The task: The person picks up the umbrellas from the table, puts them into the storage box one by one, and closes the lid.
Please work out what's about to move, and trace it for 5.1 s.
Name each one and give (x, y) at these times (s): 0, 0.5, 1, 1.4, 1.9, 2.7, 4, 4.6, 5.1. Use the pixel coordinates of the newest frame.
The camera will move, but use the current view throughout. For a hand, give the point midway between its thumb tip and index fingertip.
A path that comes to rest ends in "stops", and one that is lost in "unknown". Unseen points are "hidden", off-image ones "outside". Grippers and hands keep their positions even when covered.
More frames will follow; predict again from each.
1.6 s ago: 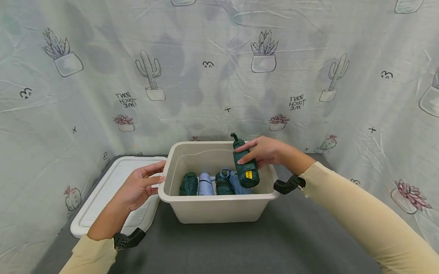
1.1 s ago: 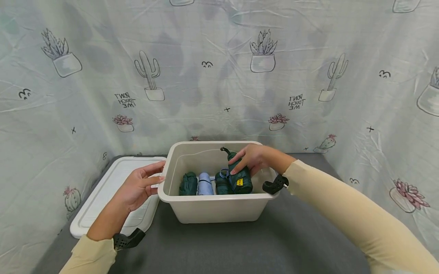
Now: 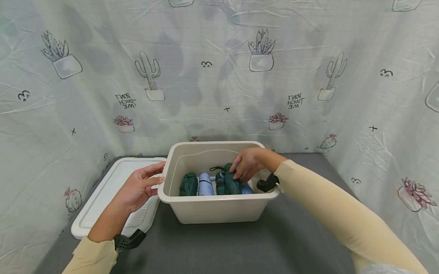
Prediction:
left hand: (162, 170) (161, 170) (157, 171) (152, 174) (140, 177) (125, 181) (125, 183) (127, 187) (130, 188)
right hand: (231, 176) (231, 169) (238, 162) (245, 158) (257, 165) (263, 185) (267, 202) stops

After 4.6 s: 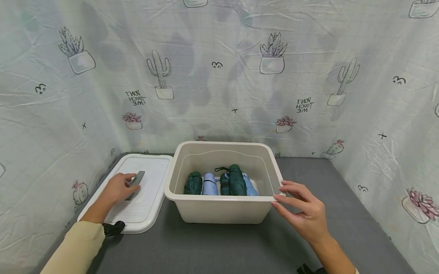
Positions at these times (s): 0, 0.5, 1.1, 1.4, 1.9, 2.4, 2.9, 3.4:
white storage box lid with gray handle: (131, 189) (132, 188) (132, 189) (131, 190) (129, 184) (131, 176) (140, 171) (151, 164)
left hand: (133, 183) (136, 184) (136, 185) (135, 185) (131, 180) (130, 170) (139, 165) (150, 158)

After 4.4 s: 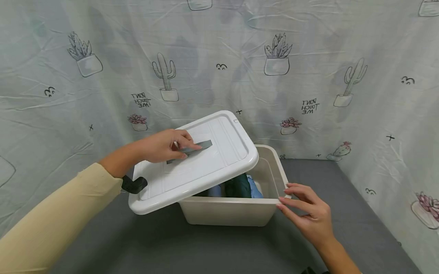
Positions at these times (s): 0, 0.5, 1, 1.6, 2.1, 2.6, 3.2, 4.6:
white storage box lid with gray handle: (191, 157) (212, 158) (224, 160) (228, 164) (230, 167) stops
left hand: (190, 154) (213, 157) (226, 160) (230, 165) (233, 169) (232, 170) (214, 159) unknown
right hand: (280, 206) (280, 206) (282, 207) (291, 199) (279, 200) (277, 203) (278, 203) (281, 199)

